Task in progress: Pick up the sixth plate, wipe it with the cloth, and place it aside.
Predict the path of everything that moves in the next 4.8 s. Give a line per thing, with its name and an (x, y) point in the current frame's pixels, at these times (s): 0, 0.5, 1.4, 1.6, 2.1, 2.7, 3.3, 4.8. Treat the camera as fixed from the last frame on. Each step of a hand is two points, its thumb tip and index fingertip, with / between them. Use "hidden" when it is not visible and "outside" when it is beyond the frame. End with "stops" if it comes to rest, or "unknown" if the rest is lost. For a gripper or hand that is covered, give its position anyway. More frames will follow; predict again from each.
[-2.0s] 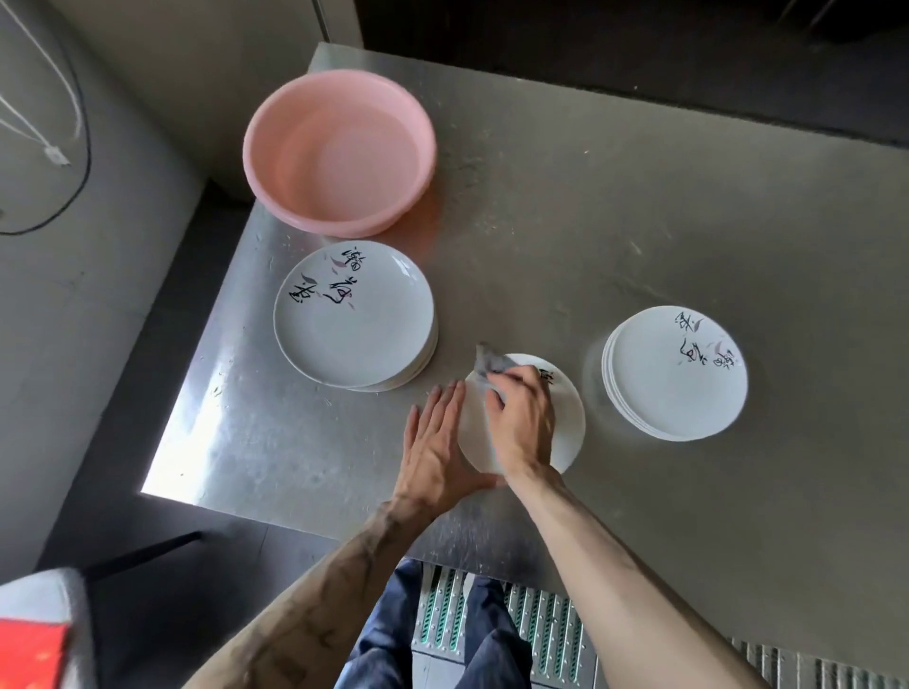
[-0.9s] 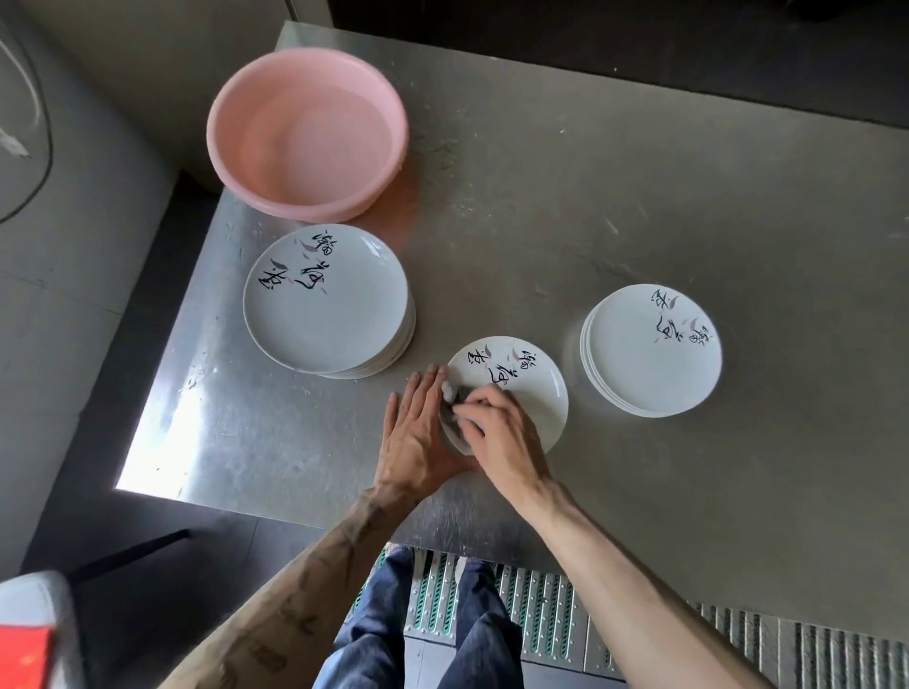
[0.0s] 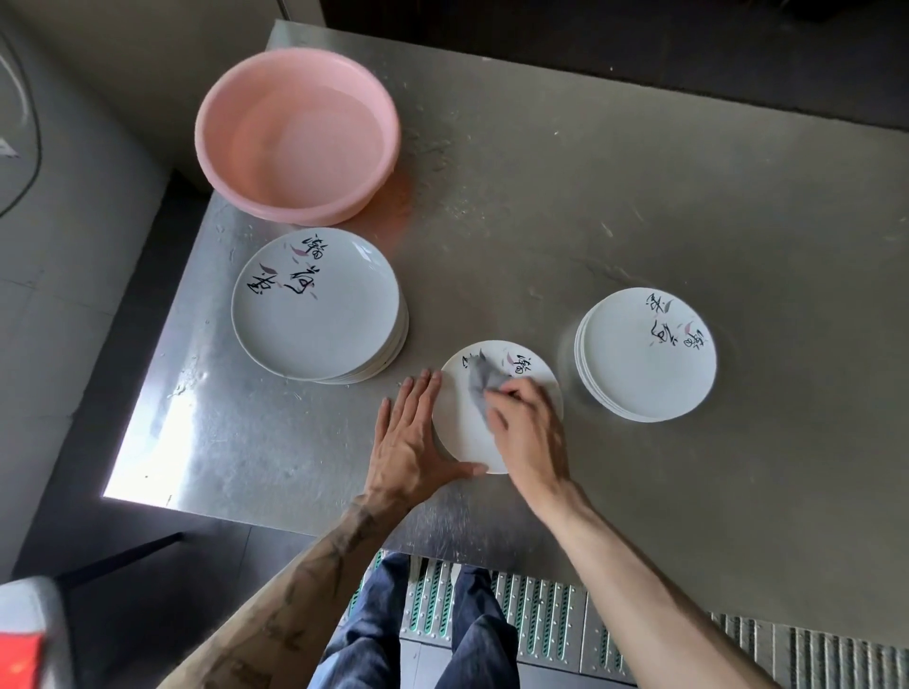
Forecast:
white plate with black calligraphy: (497, 406) (500, 410) (501, 407) (502, 407) (506, 404) (506, 408) (509, 404) (544, 387)
gray cloth: (486, 378) (476, 428) (510, 366) (517, 405) (465, 428) (507, 421) (529, 408) (589, 350)
left hand: (490, 469)/(432, 372) (490, 474)/(434, 374) (489, 472)/(437, 369) (490, 471)/(437, 370) (489, 468)/(440, 370) (494, 474)/(442, 372) (498, 471)/(443, 370) (528, 406)/(494, 429)
right hand: (492, 410)/(485, 406) (489, 452)/(478, 439) (544, 398)/(525, 383) (542, 441)/(525, 425) (481, 451)/(473, 436) (526, 451)/(513, 438) (547, 444)/(538, 430) (593, 376)/(596, 349)

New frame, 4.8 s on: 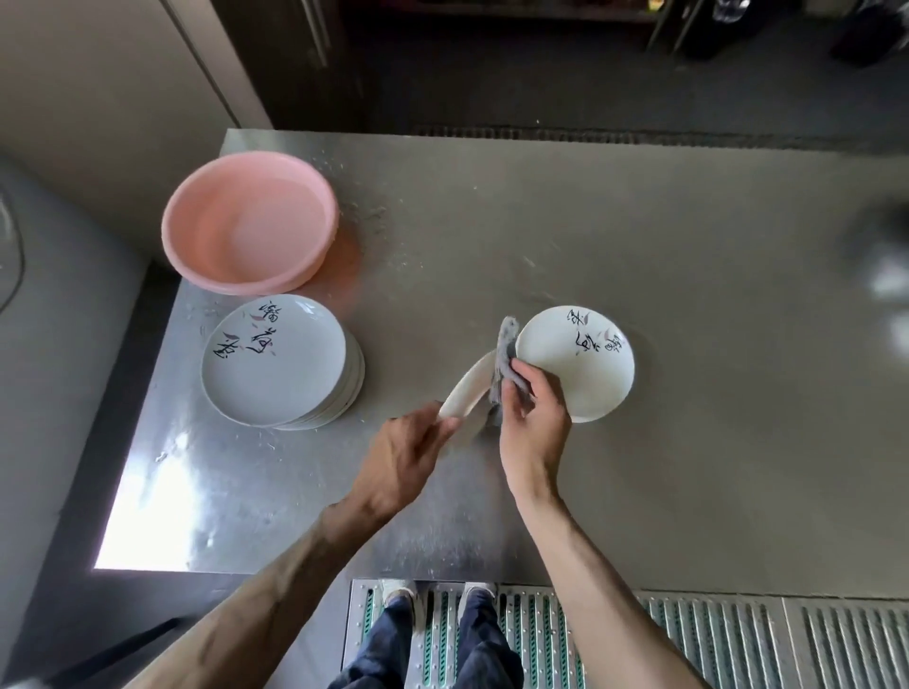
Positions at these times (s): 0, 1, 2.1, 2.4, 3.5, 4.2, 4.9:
white plate with black calligraphy: (470, 399) (452, 424) (444, 417) (430, 411) (421, 385) (410, 372) (439, 406)
gray cloth: (504, 362) (512, 373) (452, 334) (492, 372) (417, 388) (432, 396) (457, 336)
left hand: (455, 416)/(434, 441) (406, 422)/(439, 416) (398, 403)/(436, 401) (382, 407)/(418, 399) (384, 388)/(418, 384) (365, 378)/(407, 384) (394, 402)/(431, 401)
right hand: (512, 384)/(510, 361) (537, 408)/(519, 371) (492, 363)/(472, 330) (519, 406)/(507, 377) (450, 418)/(428, 389) (468, 440)/(439, 401) (496, 363)/(470, 334)

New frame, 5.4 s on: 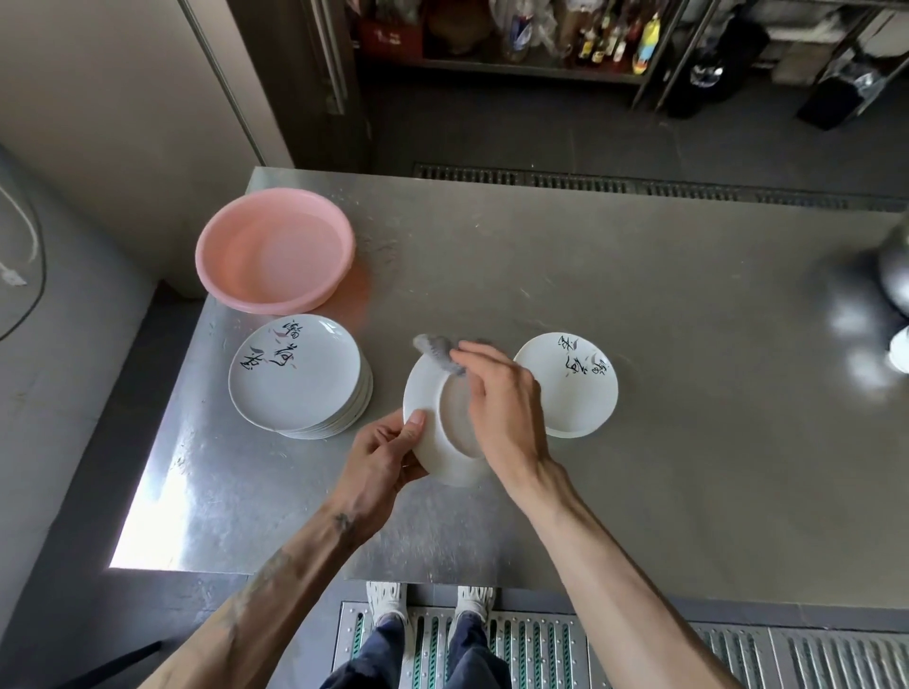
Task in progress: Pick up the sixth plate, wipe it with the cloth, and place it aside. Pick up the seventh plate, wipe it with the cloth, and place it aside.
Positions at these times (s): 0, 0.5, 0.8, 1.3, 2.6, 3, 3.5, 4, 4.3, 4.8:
white plate with black calligraphy: (457, 415) (456, 398) (491, 405) (501, 395) (567, 382) stops
white plate with black calligraphy: (294, 372) (294, 372) (294, 372) (294, 372) (294, 372) (294, 372) (294, 374) (309, 372) (414, 411) (450, 472)
gray cloth: (442, 352) (508, 406) (528, 422) (564, 431) (613, 401) (468, 361) (349, 351) (370, 355) (458, 382) (463, 437)
left hand: (424, 413)/(451, 420) (426, 404)/(448, 413) (462, 432)/(451, 456) (469, 442)/(476, 394) (540, 417)/(517, 365) (343, 376)/(344, 363) (246, 406)/(231, 388) (251, 406)/(241, 366) (353, 433)/(363, 386) (418, 465)/(409, 425)
right hand: (482, 372)/(456, 348) (521, 409)/(501, 404) (534, 360)/(527, 387) (562, 416)/(570, 420) (622, 415)/(609, 401) (483, 373)/(466, 369) (363, 369)/(349, 358) (386, 377)/(370, 361) (480, 405)/(467, 386) (469, 460)/(468, 446)

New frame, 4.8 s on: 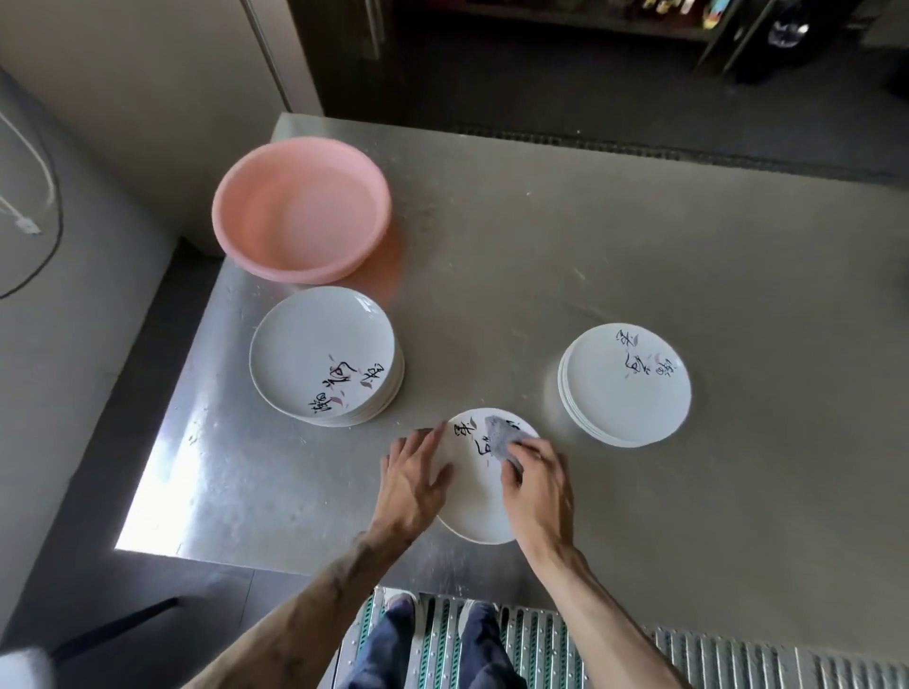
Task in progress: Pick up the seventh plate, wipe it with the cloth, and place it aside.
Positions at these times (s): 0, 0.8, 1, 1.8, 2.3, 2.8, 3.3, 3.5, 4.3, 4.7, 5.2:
white plate with black calligraphy: (487, 476) (493, 459) stops
gray cloth: (504, 439) (449, 427) (460, 415) (462, 464) (490, 413) (487, 406) (458, 441) (479, 474) (478, 493) (497, 425) (501, 424)
left hand: (452, 467)/(444, 420) (477, 513)/(434, 421) (480, 522)/(433, 420) (485, 519)/(434, 418) (487, 519)/(431, 419) (485, 516)/(433, 414) (485, 516)/(433, 416) (486, 516)/(433, 414) (484, 518)/(435, 413) stops
right hand: (511, 467)/(509, 449) (452, 447)/(444, 440) (471, 430)/(461, 424) (477, 473)/(464, 469) (514, 432)/(500, 421) (510, 427)/(495, 414) (474, 459)/(462, 453) (491, 489)/(482, 479) (499, 503)/(487, 493) (525, 443)/(514, 438) (534, 446)/(520, 441)

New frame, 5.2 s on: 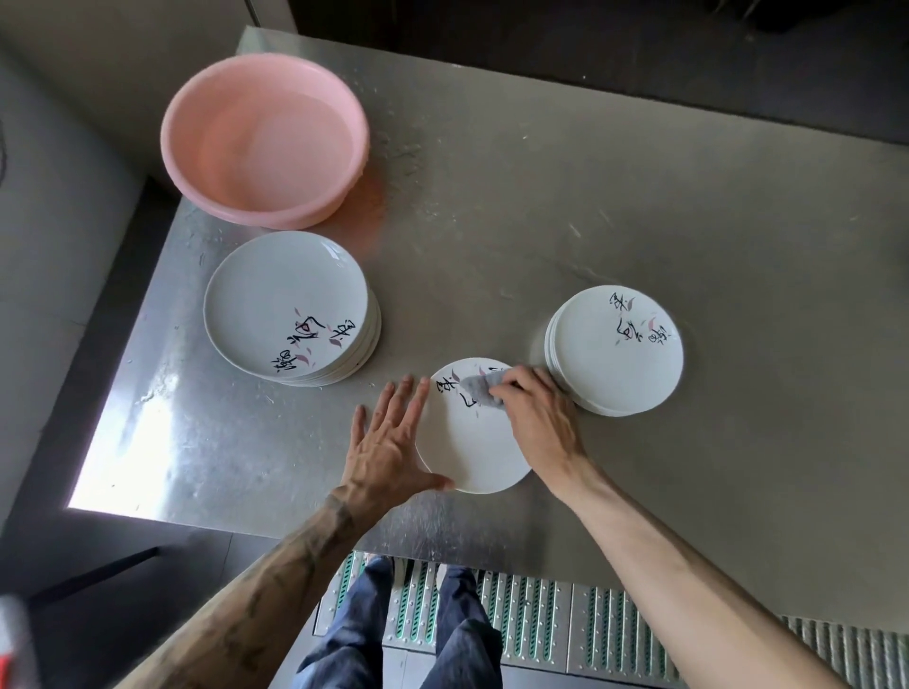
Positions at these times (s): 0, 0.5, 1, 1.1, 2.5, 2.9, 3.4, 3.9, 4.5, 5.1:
white plate with black calligraphy: (477, 425) (480, 425) (481, 423) (482, 423) (480, 422) (480, 422) (508, 406) (524, 413) (516, 386) (503, 382)
gray cloth: (483, 388) (509, 421) (440, 452) (449, 428) (531, 407) (542, 445) (540, 348) (477, 367) (561, 352) (468, 388)
left hand: (455, 487)/(418, 373) (456, 486)/(417, 372) (462, 482)/(416, 373) (459, 483)/(416, 372) (460, 484)/(435, 381) (465, 483)/(472, 421) (491, 413)/(493, 438) (483, 404)/(500, 431) (460, 380)/(493, 383) (455, 392)/(484, 382)
right hand: (516, 412)/(502, 406) (528, 445)/(518, 437) (464, 475)/(454, 465) (474, 452)/(461, 441) (548, 428)/(539, 409) (553, 457)/(552, 438) (558, 374)/(551, 353) (519, 402)/(486, 366) (581, 395)/(580, 354) (495, 435)/(478, 388)

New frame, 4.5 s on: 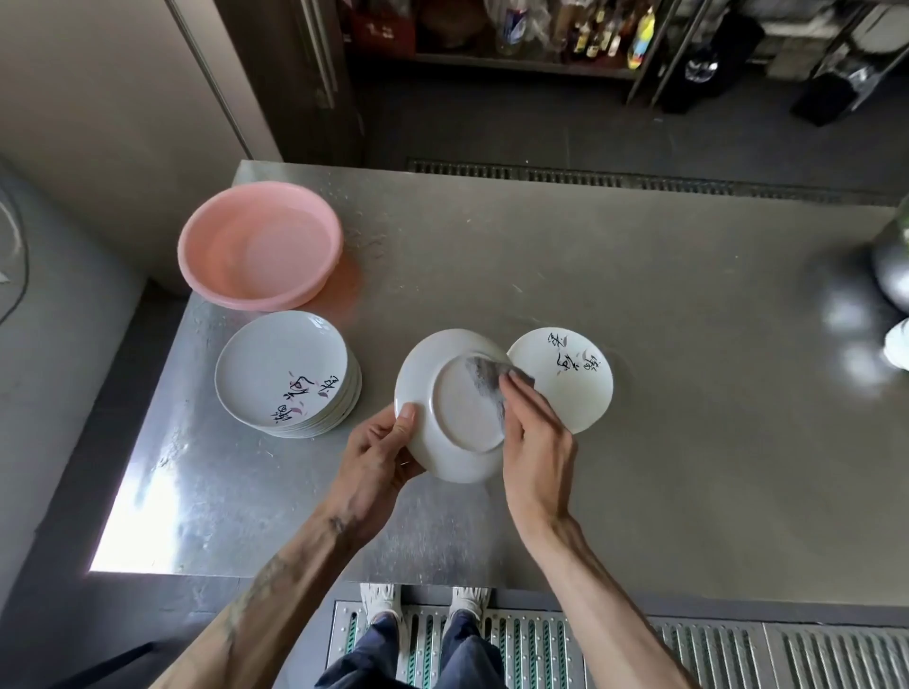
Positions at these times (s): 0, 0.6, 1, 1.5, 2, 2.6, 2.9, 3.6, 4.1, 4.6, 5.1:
white plate with black calligraphy: (457, 405) (448, 404) (441, 421) (446, 408) (438, 402) (428, 392) (427, 396) (456, 444) (452, 436) (457, 422) (487, 397)
gray cloth: (493, 378) (423, 411) (477, 369) (448, 391) (437, 434) (430, 433) (478, 389) (418, 380) (413, 382) (511, 399) (555, 407)
left hand: (414, 404)/(442, 406) (412, 414)/(434, 405) (394, 416)/(423, 415) (403, 409)/(435, 405) (400, 415)/(421, 422) (379, 406)/(414, 408) (375, 405)/(402, 390) (417, 431)/(446, 441) (415, 423)/(443, 434) (432, 432)/(448, 453) (458, 433)/(475, 407)
right hand: (511, 409)/(506, 378) (448, 446)/(429, 409) (507, 387)/(484, 362) (474, 418)/(455, 387) (472, 471)/(452, 434) (458, 471)/(438, 439) (500, 420)/(494, 391) (460, 399)/(430, 370) (457, 398)/(426, 373) (499, 358)/(508, 388) (551, 404)/(572, 407)

